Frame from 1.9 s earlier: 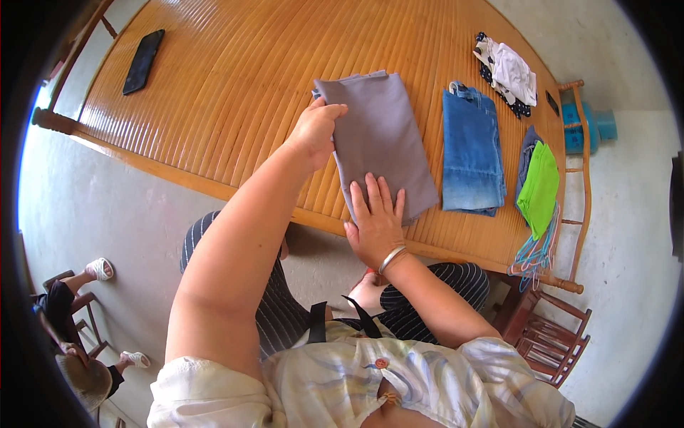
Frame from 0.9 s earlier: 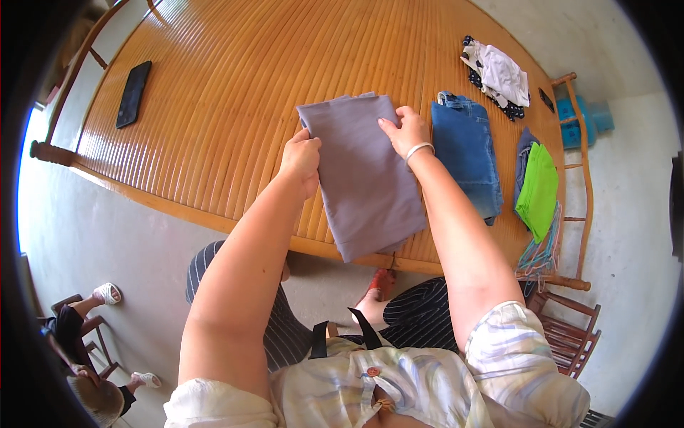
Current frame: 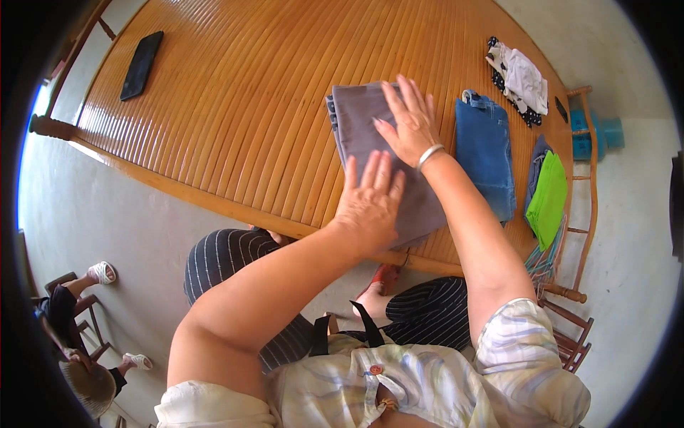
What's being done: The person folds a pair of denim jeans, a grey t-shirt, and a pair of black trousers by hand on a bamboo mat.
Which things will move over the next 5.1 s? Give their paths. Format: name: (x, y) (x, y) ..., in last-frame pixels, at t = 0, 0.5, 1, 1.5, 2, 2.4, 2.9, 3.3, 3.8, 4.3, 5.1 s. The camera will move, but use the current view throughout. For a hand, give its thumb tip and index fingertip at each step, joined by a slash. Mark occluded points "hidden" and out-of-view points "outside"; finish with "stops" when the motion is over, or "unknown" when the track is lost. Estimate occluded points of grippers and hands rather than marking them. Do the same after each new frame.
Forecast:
grey t-shirt: (383, 155) (386, 146) (388, 147) (395, 140) (387, 166) (363, 149) (361, 148) (357, 162) (361, 153) (366, 141) (371, 134)
left hand: (390, 230)/(395, 174) (363, 223)/(389, 179) (367, 206)/(376, 171) (361, 167)/(351, 156) (344, 89)/(349, 79) (310, 87)/(302, 73) (389, 235)/(394, 204) (384, 262)/(398, 204) (386, 259)/(399, 205) (393, 216)/(390, 188) (334, 107)/(338, 114)
right hand: (375, 121)/(383, 84) (388, 121)/(396, 84) (400, 192)/(415, 152) (374, 173)/(387, 149) (413, 148)/(398, 104) (420, 176)/(422, 153) (409, 192)/(411, 178) (332, 133)/(335, 93) (372, 126)/(379, 91) (408, 163)/(419, 159) (322, 148)/(322, 132)

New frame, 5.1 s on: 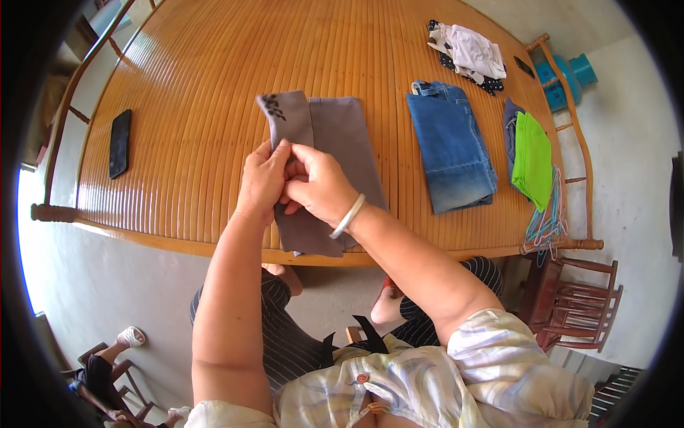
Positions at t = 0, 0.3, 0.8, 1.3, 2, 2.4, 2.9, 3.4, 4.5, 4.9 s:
grey t-shirt: (326, 155) (311, 174) (293, 174) (306, 175) (310, 162) (309, 163) (316, 164) (301, 167) (309, 166) (313, 166)
left hand: (288, 141)/(295, 146) (260, 140)/(266, 134) (222, 137)/(227, 129) (250, 156)/(220, 124) (235, 172)/(223, 148) (292, 172)/(282, 140) (323, 183)/(303, 143) (319, 248)/(291, 195) (375, 253)/(368, 209) unknown
right hand: (285, 180)/(282, 166) (345, 165)/(351, 130) (318, 186)/(319, 147) (341, 184)/(345, 145) (353, 173)/(359, 135) (333, 179)/(347, 142) (342, 189)/(350, 150) (315, 172)/(309, 136) (365, 152)/(369, 122) (365, 120)/(371, 92)

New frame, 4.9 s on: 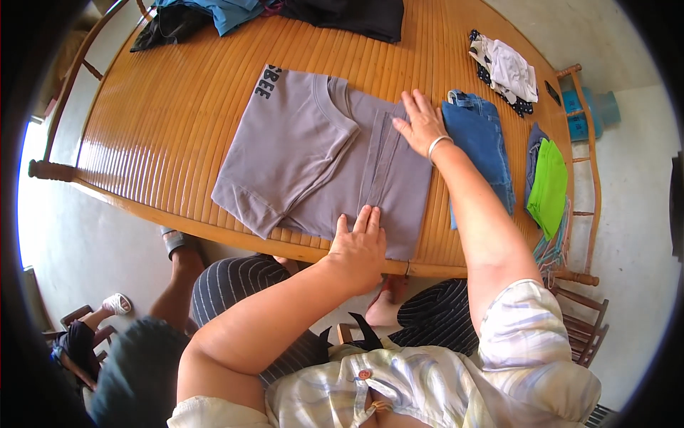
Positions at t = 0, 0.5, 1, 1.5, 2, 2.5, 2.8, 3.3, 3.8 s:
right hand: (393, 120)/(403, 93) (384, 138)/(390, 105) (403, 181)/(410, 148) (393, 257)/(399, 223) (377, 231)/(378, 223) (375, 243)/(379, 211) (379, 215)/(384, 174) (406, 234)/(407, 202) (373, 235)/(373, 196)

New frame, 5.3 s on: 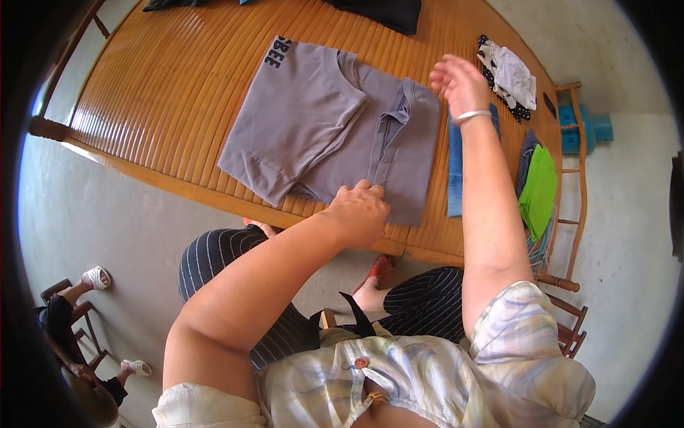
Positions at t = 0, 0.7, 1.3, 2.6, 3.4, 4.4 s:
left hand: (375, 231)/(377, 216) (374, 228)/(377, 218) (375, 232)/(378, 219) (265, 114)/(236, 95) (294, 125)/(282, 116) (355, 113)/(344, 110)
right hand: (450, 63)/(444, 62) (418, 89)/(410, 84) (413, 88)/(409, 85) (425, 164)/(425, 151) (315, 149)/(325, 108) (330, 180)/(370, 122)

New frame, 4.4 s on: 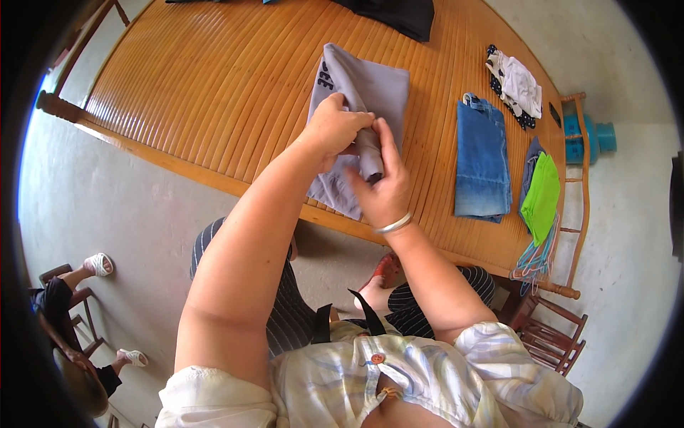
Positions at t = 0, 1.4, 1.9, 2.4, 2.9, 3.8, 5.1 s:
grey t-shirt: (361, 128) (352, 131) (348, 130) (379, 145) (378, 150) (381, 148) (371, 144)
left hand: (369, 112)/(358, 110) (321, 96)/(311, 78) (331, 123)/(327, 112) (366, 166)/(367, 147) (378, 196)/(363, 179) (390, 138)/(385, 103) (352, 124)/(351, 88)
right hand: (344, 174)/(384, 120) (334, 198)/(329, 172) (335, 184)/(346, 140) (399, 216)/(386, 182) (413, 177)/(414, 142) (401, 174)/(417, 145) (401, 172)/(416, 144)

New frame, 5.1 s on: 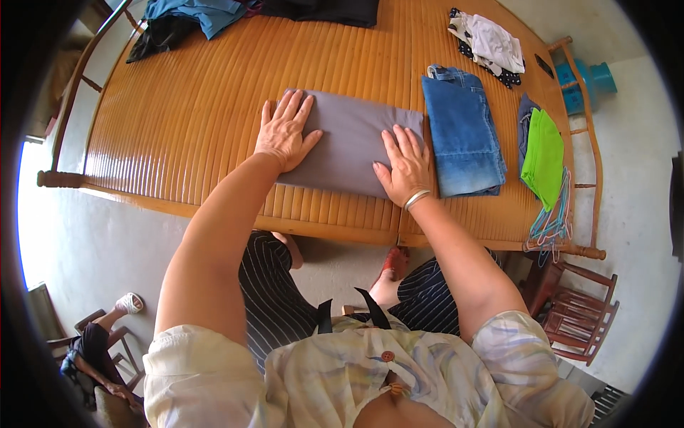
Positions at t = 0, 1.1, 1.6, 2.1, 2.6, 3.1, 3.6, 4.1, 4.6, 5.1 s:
grey t-shirt: (344, 144) (344, 144) (344, 144) (344, 144) (344, 144) (350, 157) (350, 155) (357, 173) (460, 125) (543, 152)
left hand: (317, 131)/(308, 96) (305, 170)/(301, 131) (304, 171)/(300, 131) (333, 127)/(321, 93) (321, 131)/(309, 97) (353, 197)/(343, 194) (351, 186)/(349, 192) (356, 193)/(369, 191) (332, 174)/(340, 177) (349, 188)/(356, 192)
right hand: (378, 166)/(387, 134) (377, 163)/(387, 133) (352, 175)/(355, 141) (373, 180)/(381, 146) (367, 135)/(383, 109) (393, 188)/(403, 160) (425, 178)/(430, 174) (437, 180)/(413, 173) (510, 119)/(497, 106) (558, 177)/(557, 176)

